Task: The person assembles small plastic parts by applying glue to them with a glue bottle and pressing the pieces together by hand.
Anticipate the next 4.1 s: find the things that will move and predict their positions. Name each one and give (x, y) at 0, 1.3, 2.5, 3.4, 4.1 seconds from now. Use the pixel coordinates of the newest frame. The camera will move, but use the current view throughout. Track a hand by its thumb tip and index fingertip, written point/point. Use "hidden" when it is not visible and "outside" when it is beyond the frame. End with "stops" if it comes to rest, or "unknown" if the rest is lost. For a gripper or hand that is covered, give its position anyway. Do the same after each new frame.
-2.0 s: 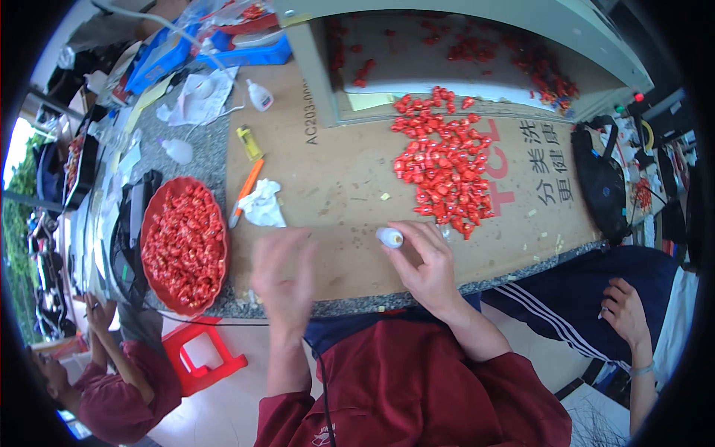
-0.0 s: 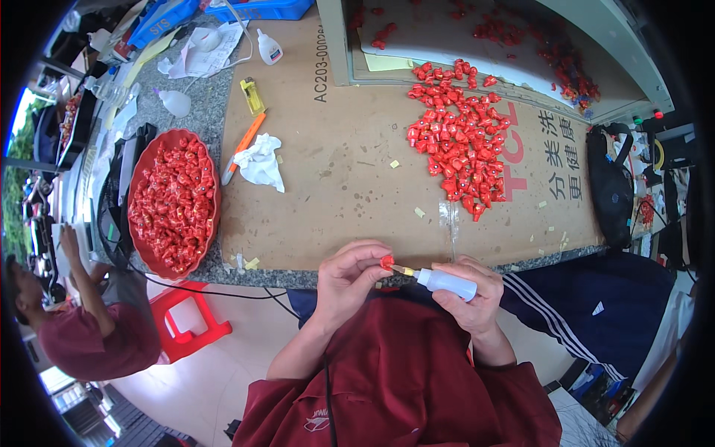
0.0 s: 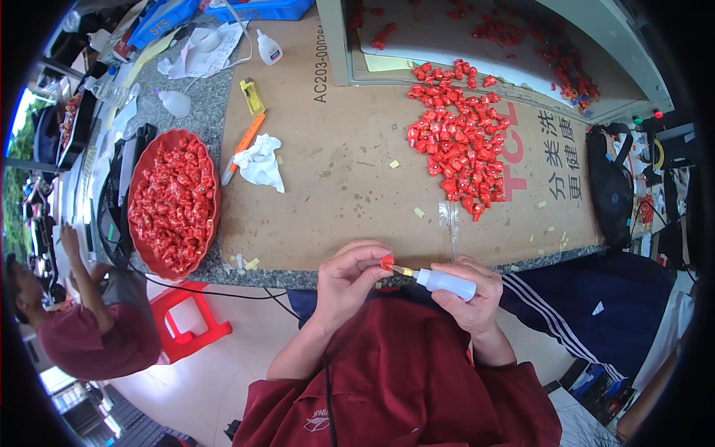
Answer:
white glue bottle with yellow nozzle: (447, 284) (450, 277) (391, 193) stops
small red plastic part: (387, 263) (384, 259) (375, 253) (401, 268) (406, 280)
small red plastic part: hidden hidden hidden (440, 254) (416, 278)
left hand: (383, 270)/(387, 252) (381, 268)/(382, 247) (375, 266)/(370, 245) (396, 277)/(397, 257) (407, 287)/(405, 274)
right hand: (429, 293)/(438, 265) (433, 286)/(441, 259) (394, 209)/(399, 183) (440, 254)/(436, 241) (422, 275)/(419, 264)

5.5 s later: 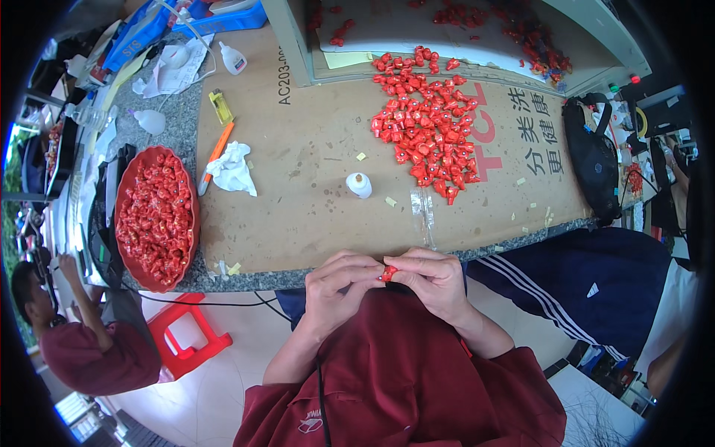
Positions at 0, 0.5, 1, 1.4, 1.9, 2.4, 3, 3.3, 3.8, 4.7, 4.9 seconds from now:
white glue bottle with yellow nozzle: (359, 186) (359, 186) (359, 186) (359, 186) (401, 203) (444, 219) (392, 223) (430, 253) (418, 256) stops
small red plastic part: (384, 277) (382, 280) (384, 284) (336, 261) hidden hidden hidden hidden hidden hidden hidden
small red plastic part: (391, 270) (388, 274) (389, 278) (341, 252) hidden hidden hidden hidden hidden hidden hidden
small red plastic part: hidden hidden hidden hidden hidden (382, 167) (321, 226) (350, 234) (359, 239) stops
left hand: (380, 279)/(380, 271) (377, 282)/(377, 276) (379, 285)/(379, 278) (327, 266)/(322, 255) (312, 201)/(314, 184) (371, 175)/(374, 163) (332, 234)/(325, 218) (351, 243)/(347, 224) (358, 247)/(356, 226) stops
right hand: (394, 275)/(387, 259) (390, 280)/(384, 264) (390, 284)/(385, 266) (389, 232)/(399, 195) (390, 214)/(398, 193) (423, 226)/(433, 198) (376, 238)/(380, 205) (408, 265)/(416, 234) (401, 267)/(406, 237) stops

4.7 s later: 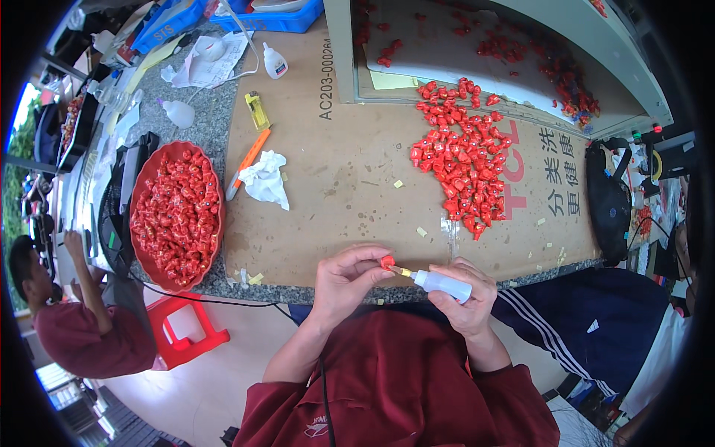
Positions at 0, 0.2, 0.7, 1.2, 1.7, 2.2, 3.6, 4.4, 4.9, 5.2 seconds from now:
white glue bottle with yellow nozzle: (444, 285) (447, 286) (449, 286) (444, 286) (450, 279) (458, 278) (390, 215) stops
small red plastic part: (387, 263) (386, 261) (386, 259) (386, 259) (386, 261) (388, 260) (381, 269) (408, 280) stops
small red plastic part: hidden hidden hidden hidden hidden hidden (446, 199) (417, 275) stops
left hand: (384, 272)/(386, 252) (384, 271)/(385, 251) (385, 268)/(383, 247) (385, 267)/(384, 248) (384, 271)/(386, 251) (385, 272)/(387, 249) (380, 280)/(379, 261) (408, 287)/(406, 272) (401, 291)/(405, 278) (401, 290)/(404, 278)
right hand: (425, 293)/(434, 267) (428, 295)/(438, 269) (429, 293)/(439, 267) (426, 294)/(435, 267) (431, 287)/(441, 261) (436, 284)/(447, 260) (452, 198)/(440, 185) (425, 279)/(419, 264) (420, 286)/(415, 272) (420, 286)/(416, 270)

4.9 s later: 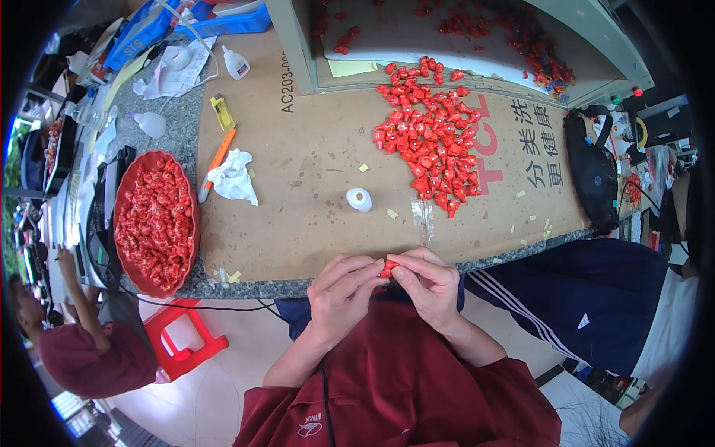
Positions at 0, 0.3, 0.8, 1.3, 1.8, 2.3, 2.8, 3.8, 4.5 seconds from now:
white glue bottle with yellow nozzle: (359, 200) (359, 200) (359, 200) (359, 200) (359, 200) (429, 226) (418, 232) (424, 274) (426, 272)
small red plastic part: hidden hidden hidden hidden hidden (387, 152) (385, 249) (363, 257) (361, 254)
left hand: (379, 276)/(380, 262) (379, 276)/(380, 263) (377, 276)/(379, 263) (370, 276)/(370, 262) (205, 242)/(187, 228) (386, 160)/(386, 144) (384, 254)/(385, 226) (361, 265)/(362, 247) (362, 264)/(362, 246)
right hand: (397, 270)/(390, 256) (397, 270)/(391, 254) (395, 270)/(389, 254) (386, 268)/(381, 255) (362, 214)/(372, 185) (419, 237)/(430, 212) (400, 242)/(409, 217) (406, 286)/(413, 256) (408, 283)/(414, 255)

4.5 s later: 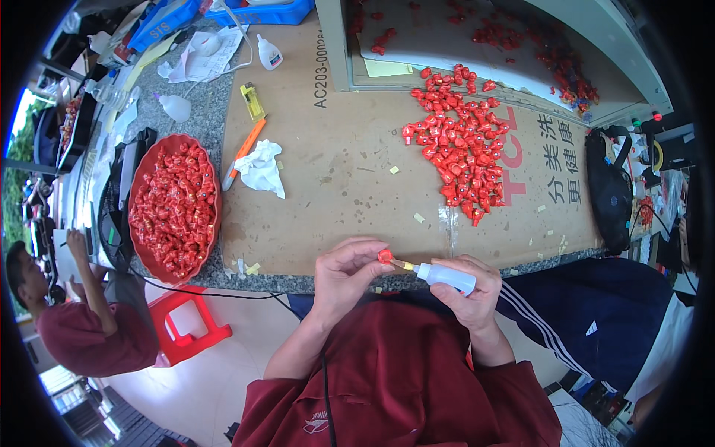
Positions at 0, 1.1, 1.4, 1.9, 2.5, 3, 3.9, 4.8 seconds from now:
white glue bottle with yellow nozzle: (448, 278) (450, 271) (448, 270) (398, 190) (397, 197) stops
small red plastic part: (384, 256) (385, 256) (386, 257) (375, 256) (375, 255) (398, 271) (407, 287) (398, 289)
small red plastic part: (416, 93) (416, 93) (416, 93) (416, 93) (420, 93) (424, 264) (413, 281) (405, 283)
left hand: (384, 266)/(386, 247) (383, 265)/(385, 243) (384, 266)/(386, 242) (377, 266)/(374, 248) (376, 265)/(373, 248) (394, 280)/(396, 262) (403, 290)/(404, 280) (393, 289)/(394, 280)
right hand: (429, 288)/(437, 261) (431, 280)/(440, 255) (429, 279)/(438, 253) (393, 202)/(398, 179) (420, 96)/(429, 93) (436, 261)/(425, 249) (415, 286)/(414, 274) (407, 288)/(406, 273)

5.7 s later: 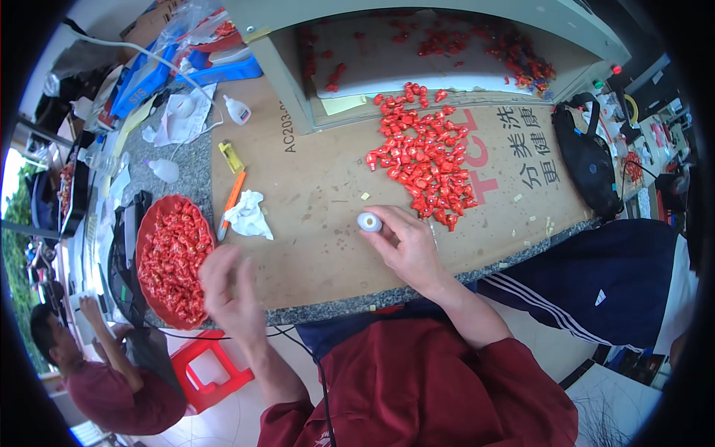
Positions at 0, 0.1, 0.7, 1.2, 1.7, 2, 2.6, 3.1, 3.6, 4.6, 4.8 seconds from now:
white glue bottle with yellow nozzle: (370, 222) (383, 225) (447, 245) (414, 270) (434, 288) (431, 288) (436, 288) (437, 286) (439, 280) (368, 220) (368, 220)
small red plastic part: (372, 160) (372, 160) (390, 226) (389, 283) (380, 281) (380, 281) (377, 278) (376, 278) (378, 279) (367, 281) (363, 282)
left hand: (248, 260)/(235, 248) (304, 227)/(295, 210) (383, 233)/(382, 216) (390, 293)/(390, 271) (381, 289)/(383, 270) (380, 289)/(384, 269) (380, 286)/(377, 266) (379, 287)/(375, 266) (381, 289)/(378, 266) (372, 290)/(364, 274) (370, 290)/(362, 274)
right hand: (372, 233)/(375, 210) (383, 235)/(386, 214) (431, 253)/(437, 229) (404, 284)/(411, 256) (421, 304)/(425, 274) (420, 300)/(423, 273) (424, 301)/(427, 275) (425, 298)/(429, 273) (427, 292)/(430, 266) (374, 230)/(377, 203) (399, 148)/(396, 132)

